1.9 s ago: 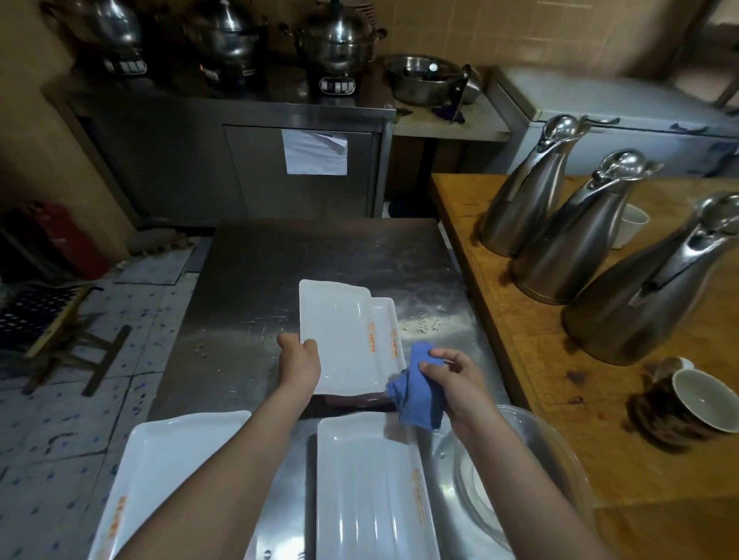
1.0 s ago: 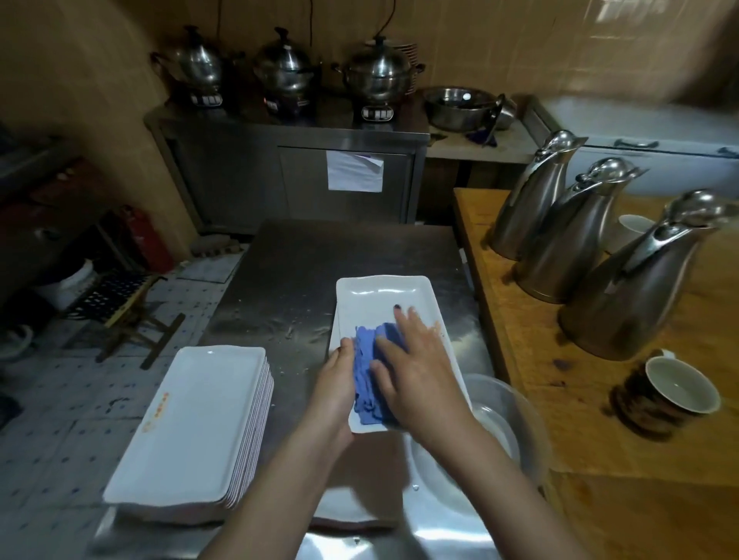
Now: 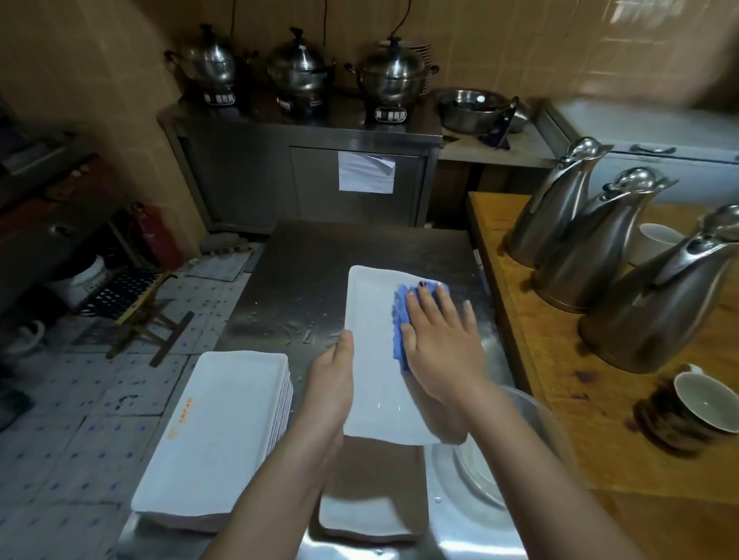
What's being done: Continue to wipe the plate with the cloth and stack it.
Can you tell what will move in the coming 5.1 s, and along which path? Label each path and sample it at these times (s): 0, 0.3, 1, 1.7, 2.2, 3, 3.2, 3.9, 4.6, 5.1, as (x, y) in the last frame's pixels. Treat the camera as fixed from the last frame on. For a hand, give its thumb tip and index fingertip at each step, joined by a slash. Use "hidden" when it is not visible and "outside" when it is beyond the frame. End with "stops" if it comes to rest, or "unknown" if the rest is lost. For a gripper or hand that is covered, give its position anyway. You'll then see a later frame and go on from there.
blue cloth: (411, 321) (382, 312) (363, 335) (363, 313) (376, 339) (391, 347) (394, 353) (417, 389) (407, 407) (413, 409)
white rectangular plate: (402, 356) (410, 368) (374, 329) (385, 336) (386, 344) (375, 355) (379, 366) (379, 418) (375, 443) (378, 443)
left hand: (345, 328)/(374, 349) (352, 330)/(376, 342) (315, 298)/(342, 314) (326, 303)/(350, 321) (325, 311)/(348, 329) (315, 323)/(340, 341) (318, 335)/(342, 350) (323, 389)/(345, 406) (322, 430)/(326, 457) (339, 435)/(341, 444)
right hand: (405, 316)/(410, 282) (375, 314)/(374, 281) (366, 344)/(360, 307) (361, 320)/(364, 284) (384, 325)/(389, 294) (397, 337)/(403, 311) (404, 347)/(404, 321) (418, 367)/(412, 374) (410, 386)/(401, 388) (408, 395)/(407, 393)

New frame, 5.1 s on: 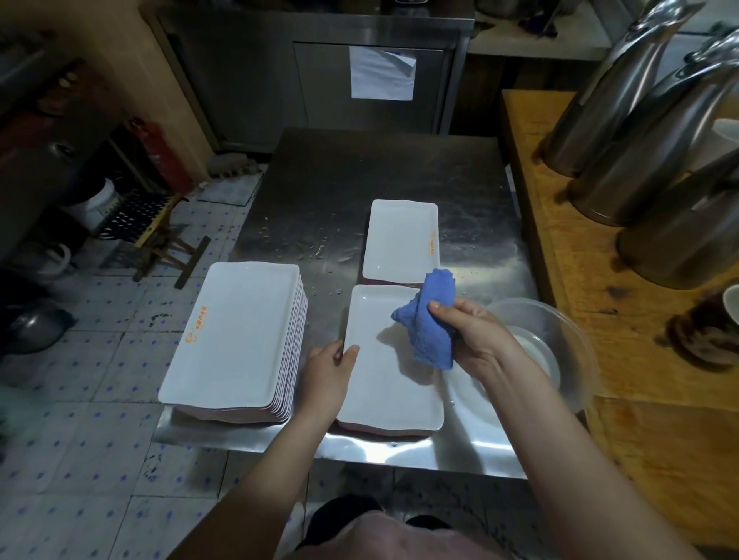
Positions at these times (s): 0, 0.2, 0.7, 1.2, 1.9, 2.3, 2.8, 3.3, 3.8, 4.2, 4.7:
blue cloth: (430, 320) (433, 311) (432, 260) (423, 255) (446, 258) (432, 251) (430, 298) (456, 285) (438, 278) (393, 224) (379, 244)
white rectangular plate: (393, 356) (388, 357) (395, 396) stops
white rectangular plate: (402, 240) (402, 240) (402, 240) (401, 249) (379, 232) (399, 241) (434, 273) (448, 290) (423, 282) (423, 279) (379, 264)
left hand: (354, 345)/(357, 353) (350, 336)/(348, 349) (361, 234)/(364, 237) (380, 244)/(367, 235) (349, 213)/(349, 210) (366, 222)/(360, 215) (392, 245)/(396, 238) (400, 251)/(401, 241) (370, 242)/(379, 239) (375, 235)/(382, 232) (329, 225)/(347, 225)
right hand: (426, 306)/(424, 304) (430, 296)/(429, 295) (439, 239)/(433, 246) (428, 236)/(426, 244) (452, 238)/(445, 242) (431, 230)/(426, 227) (437, 273)/(460, 226) (461, 264)/(466, 218) (438, 267)/(444, 225) (385, 213)/(384, 178) (373, 240)/(388, 202)

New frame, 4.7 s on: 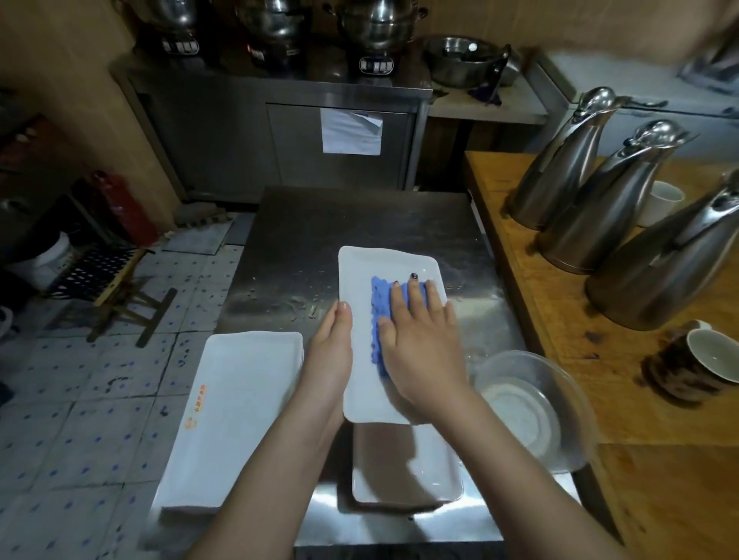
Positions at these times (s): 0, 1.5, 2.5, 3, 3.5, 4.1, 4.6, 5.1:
blue cloth: (389, 314) (420, 315) (419, 362) (443, 355) (446, 384) (454, 401) (444, 389) (434, 329)
white rectangular plate: (393, 335) (413, 362) (389, 359) (415, 386) (402, 411) (404, 418) (402, 420) (398, 422)
left hand: (344, 301)/(358, 297) (358, 319)/(380, 322) (339, 323)/(344, 313) (361, 348)/(372, 338) (352, 380)/(369, 381) (361, 400)/(361, 396) (364, 402)/(355, 394) (363, 302)/(360, 299)
right hand: (385, 311)/(395, 273) (423, 305)/(437, 267) (423, 354)/(429, 317) (443, 355)/(450, 321) (448, 356)/(452, 335) (454, 373)/(455, 355) (445, 363)/(447, 348) (435, 306)/(438, 293)

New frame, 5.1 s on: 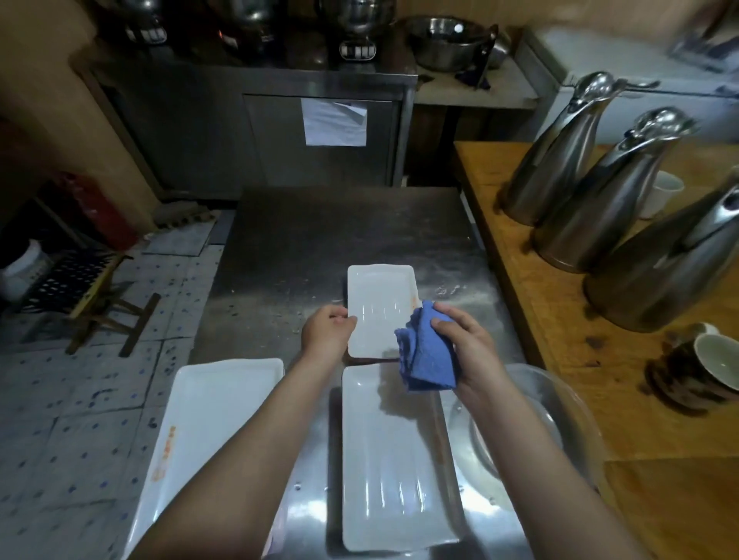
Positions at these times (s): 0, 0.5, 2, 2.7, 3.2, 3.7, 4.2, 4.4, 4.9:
blue cloth: (427, 348) (426, 331) (616, 405) (620, 403) (610, 397) (568, 386) (409, 384) (380, 385) (335, 363)
white rectangular plate: (382, 309) (383, 303) (537, 328) (586, 325) (566, 341) (518, 368) (410, 376) (375, 372) (364, 397)
left hand: (351, 317)/(347, 313) (361, 313)/(350, 313) (457, 308)/(458, 310) (493, 307)/(491, 305) (483, 318)/(478, 319) (450, 340)/(450, 336) (360, 355)/(377, 361) (326, 352)/(339, 341) (302, 351)/(319, 342)
right hand: (428, 322)/(431, 308) (428, 311)/(429, 300) (618, 368)/(619, 353) (623, 368)/(619, 350) (616, 360)/(614, 341) (585, 345)/(577, 324) (408, 360)/(397, 333) (392, 357)/(387, 315) (327, 350)/(324, 298)

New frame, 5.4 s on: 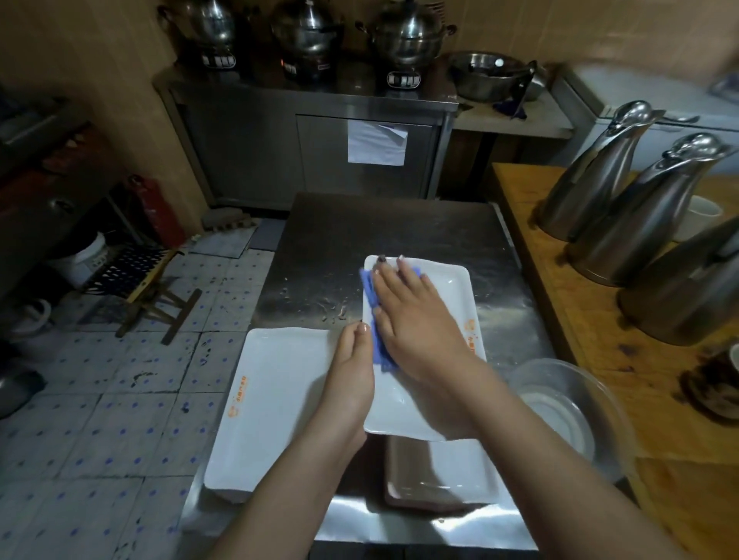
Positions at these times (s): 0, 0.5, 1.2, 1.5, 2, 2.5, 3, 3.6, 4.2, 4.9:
blue cloth: (380, 312) (418, 327) (369, 347) (420, 323) (417, 323) (421, 351) (448, 357) (469, 402) (476, 405) (473, 415)
white rectangular plate: (423, 346) (403, 346) (393, 338) (413, 352) (413, 349) (406, 344) (419, 363) (441, 394) (430, 409) (433, 418)
left hand: (359, 317)/(371, 306) (343, 321)/(365, 324) (344, 319)/(363, 316) (349, 327)/(370, 325) (354, 326)/(371, 320) (352, 321)/(371, 318) (370, 342)/(394, 347) (387, 375)/(410, 376) (380, 392)/(392, 389) (392, 407)/(385, 394)
right hand: (376, 299)/(373, 259) (415, 313)/(419, 284) (358, 350)/(360, 305) (422, 308)/(426, 284) (415, 312)/(410, 297) (420, 347)/(425, 317) (448, 351)/(454, 319) (475, 385)/(480, 377) (477, 391)/(473, 389) (470, 397)/(460, 396)

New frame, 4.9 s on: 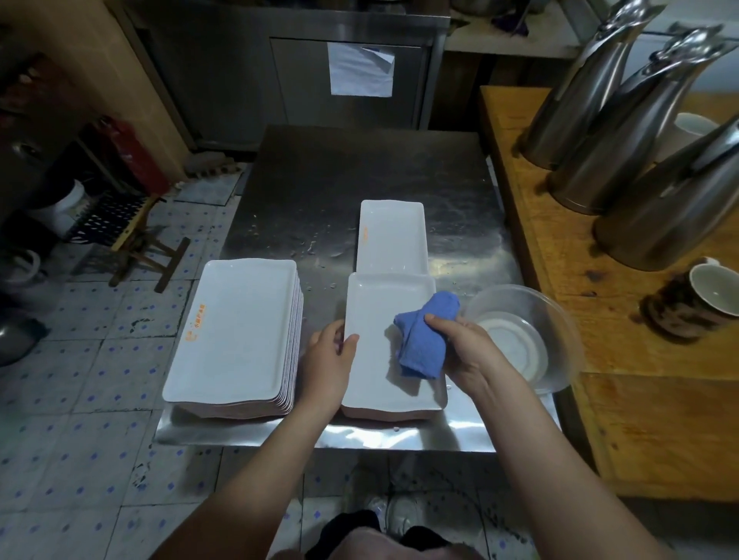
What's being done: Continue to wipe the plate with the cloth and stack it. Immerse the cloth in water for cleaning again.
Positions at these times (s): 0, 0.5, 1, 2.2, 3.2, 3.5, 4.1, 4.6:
blue cloth: (425, 336) (445, 329) (502, 305) (542, 297) (542, 327) (541, 328) (533, 301) (545, 302)
left hand: (351, 332)/(347, 322) (345, 315)/(331, 299) (383, 198)/(375, 179) (499, 181)/(474, 178) (502, 186)/(482, 172) (496, 189)/(475, 176) (482, 194)/(461, 180) (488, 200)/(467, 186)
right hand: (423, 319)/(414, 319) (451, 300)/(426, 303) (494, 275)/(486, 284) (528, 246)/(528, 264) (533, 279)/(539, 291) (540, 276)/(544, 288) (522, 284)/(521, 285) (519, 280)/(518, 289)

